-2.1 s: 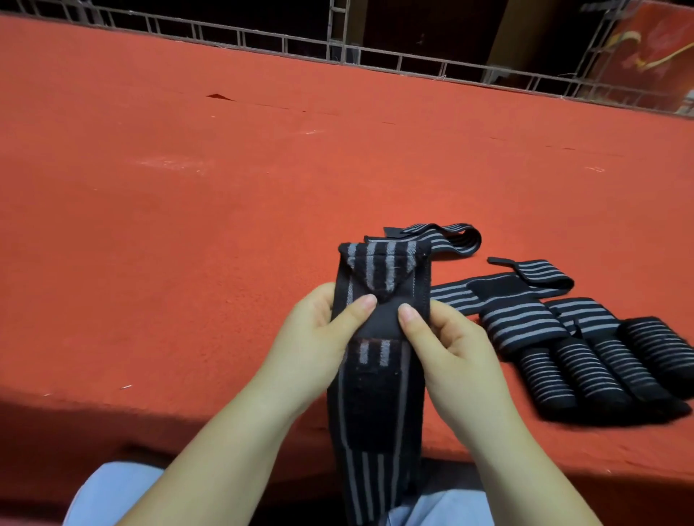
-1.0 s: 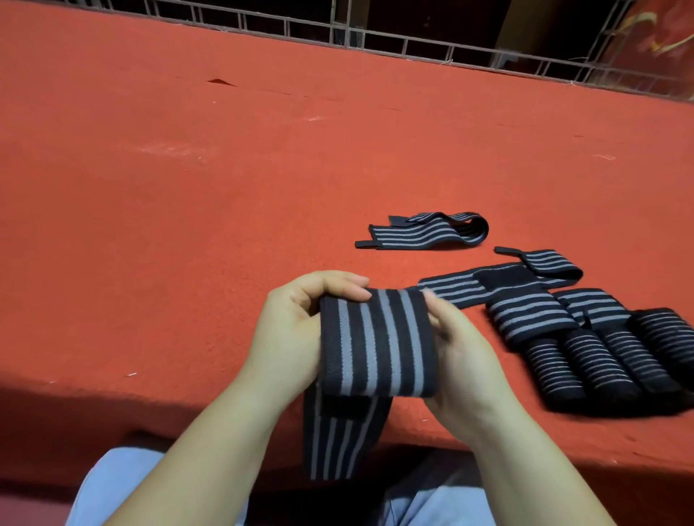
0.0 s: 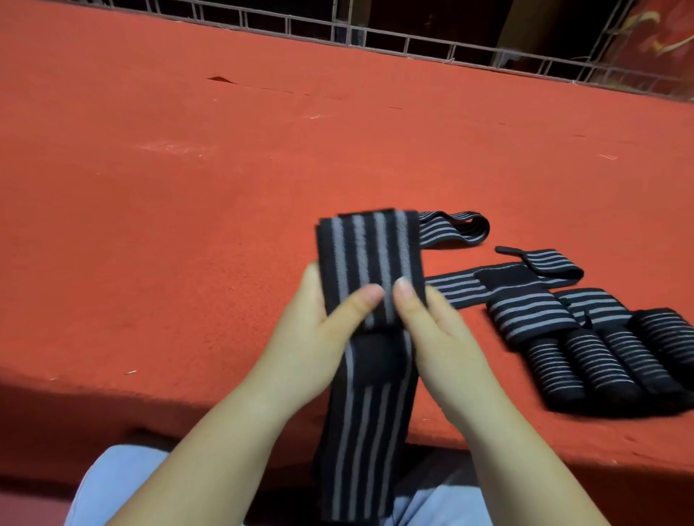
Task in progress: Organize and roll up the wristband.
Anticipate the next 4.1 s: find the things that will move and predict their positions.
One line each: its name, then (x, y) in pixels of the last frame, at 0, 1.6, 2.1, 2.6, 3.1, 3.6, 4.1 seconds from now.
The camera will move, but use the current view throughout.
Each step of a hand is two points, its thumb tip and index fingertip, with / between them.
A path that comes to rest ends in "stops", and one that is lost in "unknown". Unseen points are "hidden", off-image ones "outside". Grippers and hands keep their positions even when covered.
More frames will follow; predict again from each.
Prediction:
black grey-striped wrist wrap: (371, 314) (373, 315) (371, 303) (369, 289) (379, 347) (386, 353) (490, 312)
left hand: (381, 285)/(365, 260) (352, 294)/(355, 263) unknown
right hand: (391, 286)/(372, 294) (416, 271)/(357, 288) unknown

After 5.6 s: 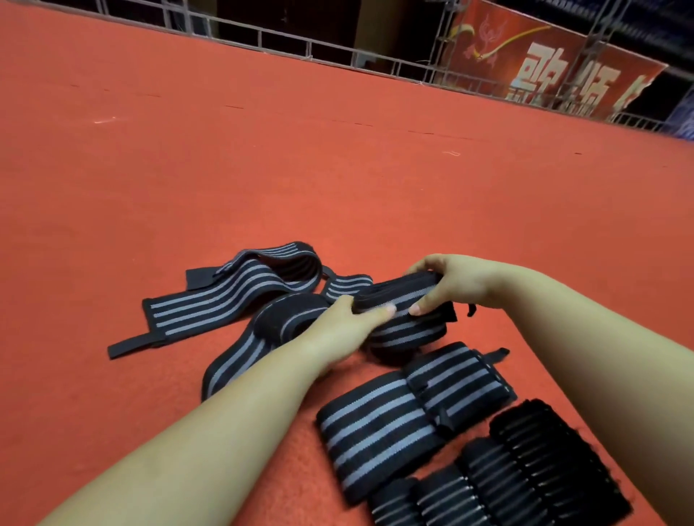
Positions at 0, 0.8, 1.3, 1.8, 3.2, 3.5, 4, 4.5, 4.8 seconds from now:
black grey-striped wrist wrap: (403, 309) (364, 342) (336, 365) stops
black grey-striped wrist wrap: (287, 317) (287, 317) (271, 331) (270, 334) outside outside outside outside outside
left hand: (399, 306)/(385, 303) (342, 318)/(330, 331) (226, 366)/(204, 375) (219, 404)/(191, 429) outside outside outside (156, 456)/(123, 404) (161, 343)/(129, 321)
right hand: (408, 313)/(403, 285) (372, 319)/(377, 304) (286, 339)/(284, 336) (220, 428)/(216, 352) outside outside (368, 517)/(392, 479) (181, 438)/(210, 375) (201, 349)/(234, 291)

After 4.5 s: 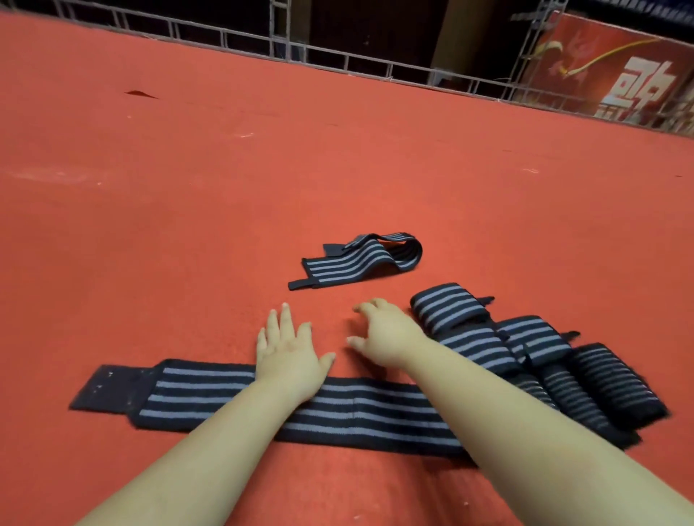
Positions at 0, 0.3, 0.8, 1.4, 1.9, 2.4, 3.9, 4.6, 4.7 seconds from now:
black grey-striped wrist wrap: (365, 258) (365, 258) (355, 262) (327, 279) (310, 339) (324, 322) (278, 380) (270, 380) (270, 379)
left hand: (334, 343)/(308, 313) (323, 284)/(300, 269) (320, 254)/(314, 241) (298, 273)/(284, 251) (277, 312)/(312, 337) (270, 290)/(307, 347) (105, 375)/(82, 391) stops
right hand: (345, 337)/(355, 308) (343, 294)/(365, 259) (369, 240)/(365, 238) (350, 234)/(340, 222) (320, 375)/(328, 379) (416, 290)/(381, 276) (192, 372)/(199, 410) (190, 379)/(190, 438) (191, 380)/(192, 438)

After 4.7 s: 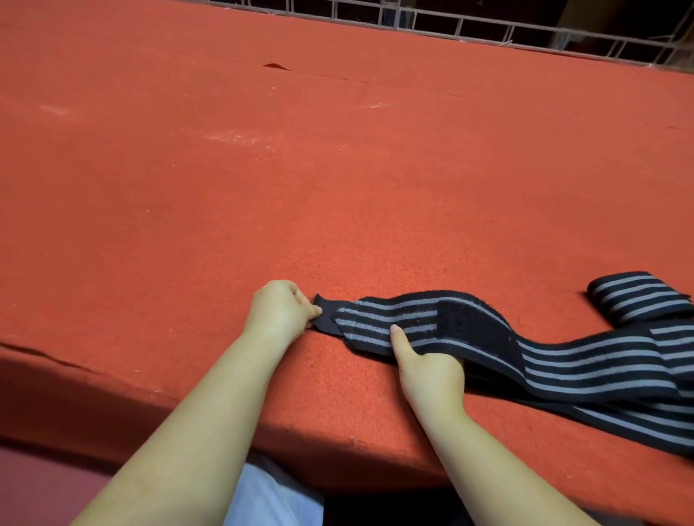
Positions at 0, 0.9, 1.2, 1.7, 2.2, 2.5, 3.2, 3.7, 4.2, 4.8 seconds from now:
black grey-striped wrist wrap: (480, 334) (509, 364) (502, 366) (533, 375) (523, 379) (461, 371) (442, 369) (458, 378) (482, 382) (452, 362)
left hand: (318, 307)/(309, 312) (370, 316)/(341, 314) (445, 317)/(427, 316) (544, 382)/(516, 367) (511, 348)/(468, 339) (462, 347)/(422, 328) (401, 328)/(351, 338) (398, 407)/(371, 340) (363, 388)/(340, 317) (303, 327)/(319, 312)
right hand: (398, 323)/(406, 371) (553, 365)/(571, 397) (555, 369)/(565, 404) outside outside (496, 378)/(502, 340) (513, 353)/(567, 363) (399, 396)/(401, 331) (394, 370)/(397, 357) (391, 320)/(405, 317)

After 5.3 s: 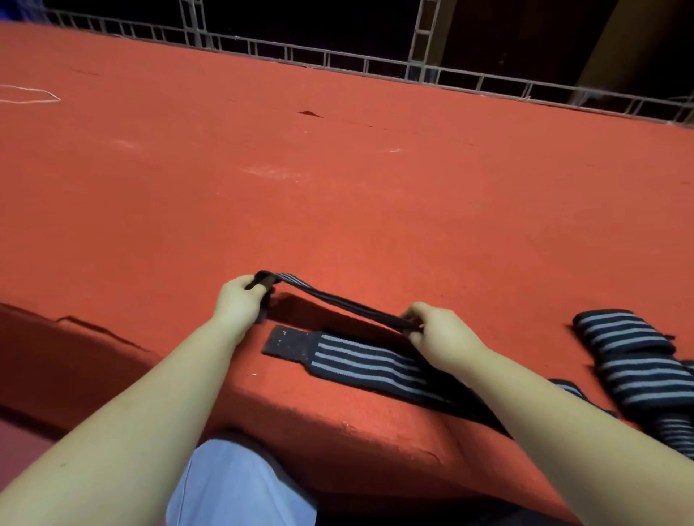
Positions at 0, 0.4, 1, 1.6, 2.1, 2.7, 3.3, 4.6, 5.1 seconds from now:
black grey-striped wrist wrap: (396, 375) (396, 375) (396, 375) (351, 375) (365, 384) (428, 411) hidden hidden hidden
black grey-striped wrist wrap: (380, 318) (439, 300) (427, 372) (398, 363) (398, 368) (438, 380) (443, 386) (464, 394) (440, 389)
left hand: (272, 280)/(277, 287) (303, 272)/(289, 291) (331, 308)/(328, 319) (288, 330)/(272, 339) (280, 330)/(270, 342) (320, 329)/(293, 335) (379, 334)/(352, 322) (483, 387)/(450, 352) (394, 337)/(360, 343)
right hand: (411, 327)/(400, 317) (476, 288)/(465, 290) (338, 313)/(358, 328) (327, 329)/(344, 338) (321, 334)/(340, 346) (372, 368)/(391, 360) (468, 384)/(500, 377) (489, 365)/(503, 371) (487, 365)/(511, 380)

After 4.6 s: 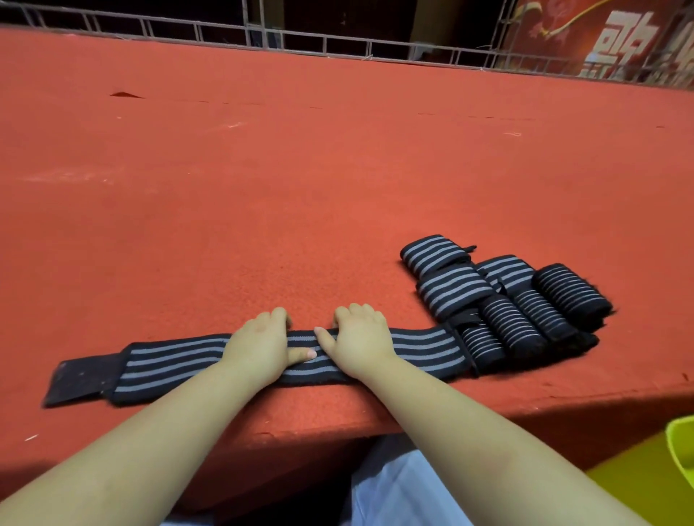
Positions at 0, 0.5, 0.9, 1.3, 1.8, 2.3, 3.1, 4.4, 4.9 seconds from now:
black grey-striped wrist wrap: hidden hidden (251, 353) (255, 296) (255, 184) outside outside (321, 68) (296, 81)
black grey-striped wrist wrap: (304, 358) (273, 363) (260, 341) (267, 289) (277, 201) (249, 72) (300, 65) (334, 128) (315, 132)
left hand: (316, 345)/(286, 322) (214, 328)/(180, 347) (233, 242)/(195, 257) (139, 158)/(199, 190) (245, 53)/(247, 23) outside outside outside outside
right hand: (318, 322)/(338, 322) (312, 324)/(337, 330) (194, 299)/(175, 297) (229, 204)/(206, 186) (285, 49)/(267, 55) outside outside outside outside

